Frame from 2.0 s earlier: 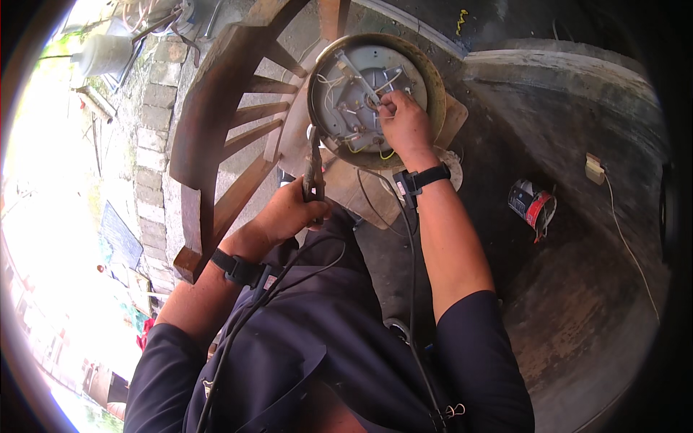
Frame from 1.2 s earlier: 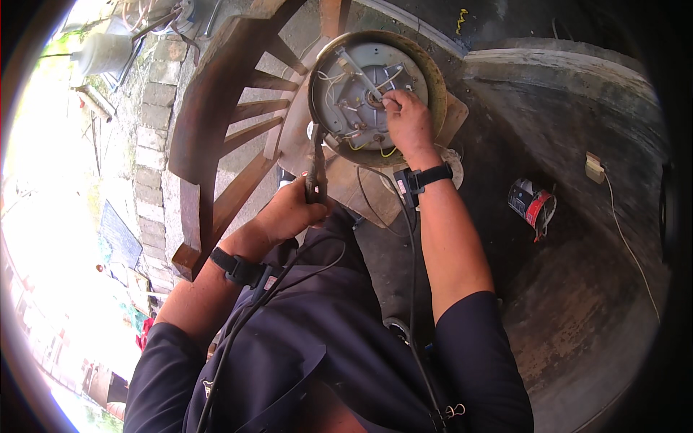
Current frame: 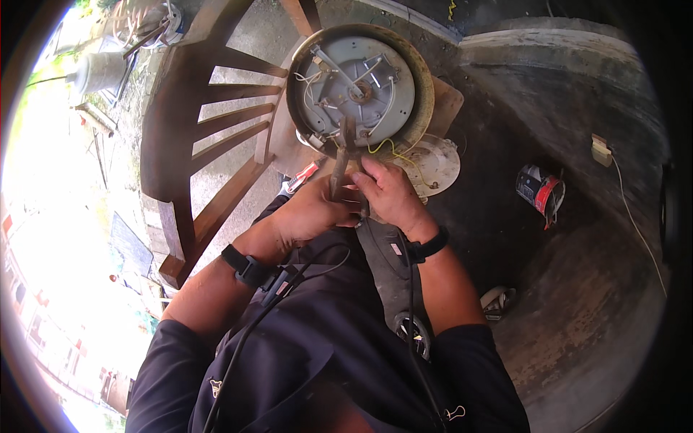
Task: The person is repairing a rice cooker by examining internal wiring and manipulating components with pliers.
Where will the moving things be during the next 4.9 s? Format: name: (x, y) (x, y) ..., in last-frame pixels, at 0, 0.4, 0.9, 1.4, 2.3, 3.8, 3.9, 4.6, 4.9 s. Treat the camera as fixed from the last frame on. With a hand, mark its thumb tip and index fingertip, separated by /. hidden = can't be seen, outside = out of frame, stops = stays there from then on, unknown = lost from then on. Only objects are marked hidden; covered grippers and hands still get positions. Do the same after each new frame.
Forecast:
rusty metal pliers: (343, 158) (336, 145) (317, 127) (319, 116) (327, 113) (348, 119) (350, 118) (343, 113) (340, 109)
left hand: (356, 216)/(368, 195) (338, 187)/(344, 168) (315, 165)/(314, 156) (316, 140)/(298, 151) (318, 151)/(316, 145) (333, 162)/(351, 156) (335, 161)/(353, 156) (332, 144)/(335, 144) (323, 135)/(323, 138)
right hand: (357, 177)/(355, 170) (353, 159)/(351, 150) (406, 100)/(434, 78) (383, 102)/(429, 80) (383, 104)/(428, 79) (384, 102)/(430, 80) (384, 104)/(429, 80) stops

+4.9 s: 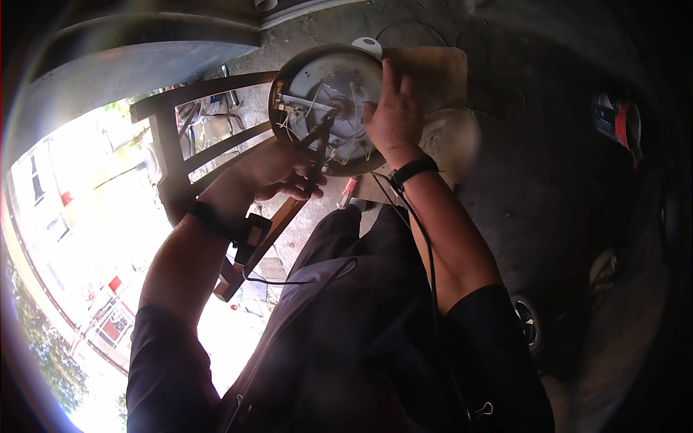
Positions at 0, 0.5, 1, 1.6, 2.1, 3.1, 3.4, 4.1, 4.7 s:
rusty metal pliers: (322, 134) (318, 129) (319, 126) (320, 124) (323, 132) (335, 156) (320, 146) (331, 139) (328, 152)
left hand: (310, 164)/(322, 163) (297, 160)/(312, 155) (295, 151)/(311, 148) (312, 147)/(306, 159) (309, 178)/(299, 173) (335, 185)/(345, 178) (333, 169)/(341, 168) (345, 176)/(336, 156) (341, 179)/(338, 176)
right hand: (369, 104)/(390, 61) (368, 104)/(389, 60) (368, 102)/(388, 60) (368, 102)/(387, 60) (367, 103)/(389, 60) (369, 104)/(392, 60) (359, 106)/(353, 86) (348, 115)/(344, 104) (348, 116)/(346, 108)

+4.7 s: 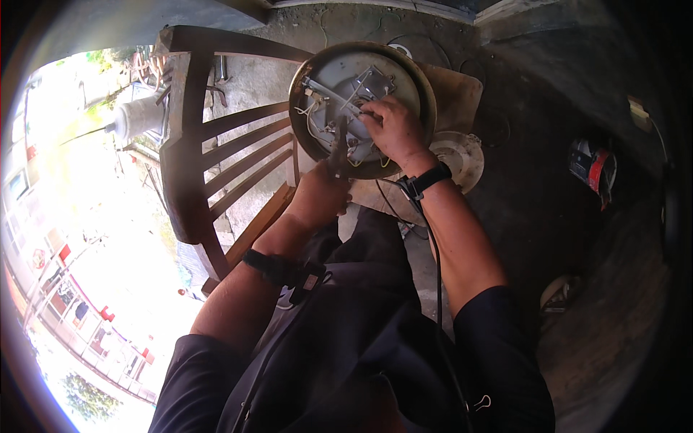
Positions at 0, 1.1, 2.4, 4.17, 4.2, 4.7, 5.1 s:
rusty metal pliers: (340, 148) (359, 147) (356, 143) (344, 156) stops
left hand: (350, 178)/(344, 175) (367, 178)/(374, 171) (361, 166)/(365, 177) (349, 191)/(351, 180) stops

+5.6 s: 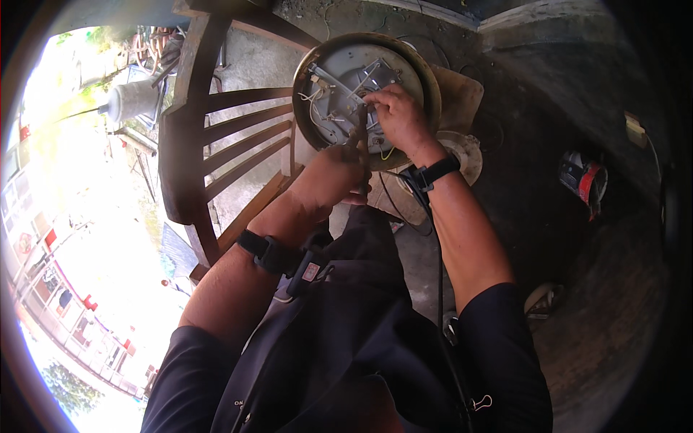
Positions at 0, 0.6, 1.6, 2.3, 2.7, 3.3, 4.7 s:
rusty metal pliers: (360, 135) (348, 126) (352, 124) (351, 139) (349, 132) (342, 130) (346, 140)
left hand: (365, 172)/(368, 162) (338, 161)/(339, 157) (346, 139)/(341, 161) (343, 146)/(355, 155) (346, 148)/(350, 156) (335, 155)/(327, 149) (347, 174)/(329, 168)
right hand: (381, 103)/(368, 100) (378, 104)/(365, 99) (374, 107)/(360, 99) (364, 116)/(360, 99) (364, 114)/(364, 101) (366, 108)/(363, 100) (341, 132)/(336, 137)

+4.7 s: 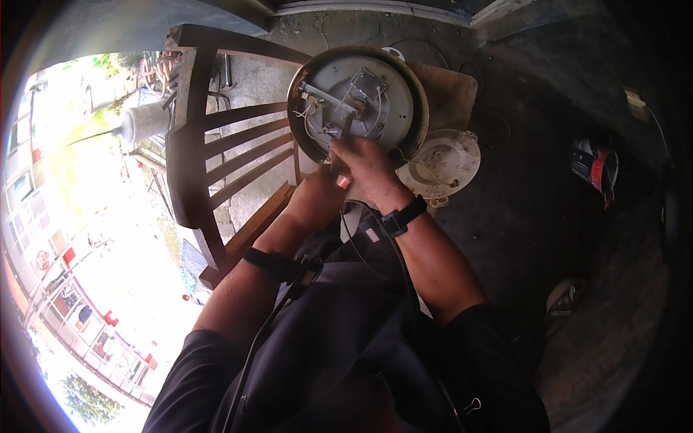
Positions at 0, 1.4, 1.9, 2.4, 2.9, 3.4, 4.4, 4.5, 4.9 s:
rusty metal pliers: (341, 149) (337, 151) (340, 172) (343, 147) (348, 142) (344, 142) (351, 141) stops
left hand: (345, 181)/(329, 176) (351, 190)/(349, 188) (347, 201)/(360, 190) (349, 191)/(359, 170) (352, 180)/(359, 170) (341, 183)/(348, 169) (348, 181)/(369, 165) stops
right hand: (334, 142)/(332, 147) (334, 133)/(328, 136) (345, 151)/(329, 156) (356, 140)/(353, 138) (365, 122)/(361, 107) (359, 121)/(355, 114) stops

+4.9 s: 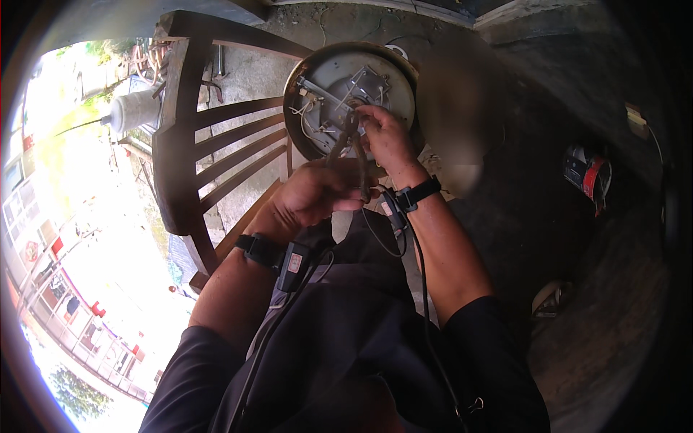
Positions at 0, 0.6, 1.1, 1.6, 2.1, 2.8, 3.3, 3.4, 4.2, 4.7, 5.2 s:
rusty metal pliers: (350, 141) (348, 142) (345, 145) (347, 146) (350, 141) (344, 144) (345, 143) (344, 145) (337, 148) (339, 146) (347, 146)
left hand: (344, 188)/(366, 168) (351, 187)/(362, 183) (331, 177)/(329, 166) (353, 191)/(356, 181) (353, 183)/(368, 173) (351, 177)/(348, 175) (351, 171)/(350, 176) (351, 168)/(353, 175) (346, 167)/(350, 173) (337, 183)/(325, 166) (345, 178)/(358, 181)
right hand: (363, 119)/(356, 111) (361, 119)/(355, 114) (369, 121)/(356, 111) (369, 118)/(357, 112) (370, 124)/(356, 111) (372, 122)/(357, 112) (373, 124)/(359, 112) (371, 122)/(358, 111) (346, 134)/(331, 148) (335, 136)/(331, 143) (337, 142)/(330, 148)

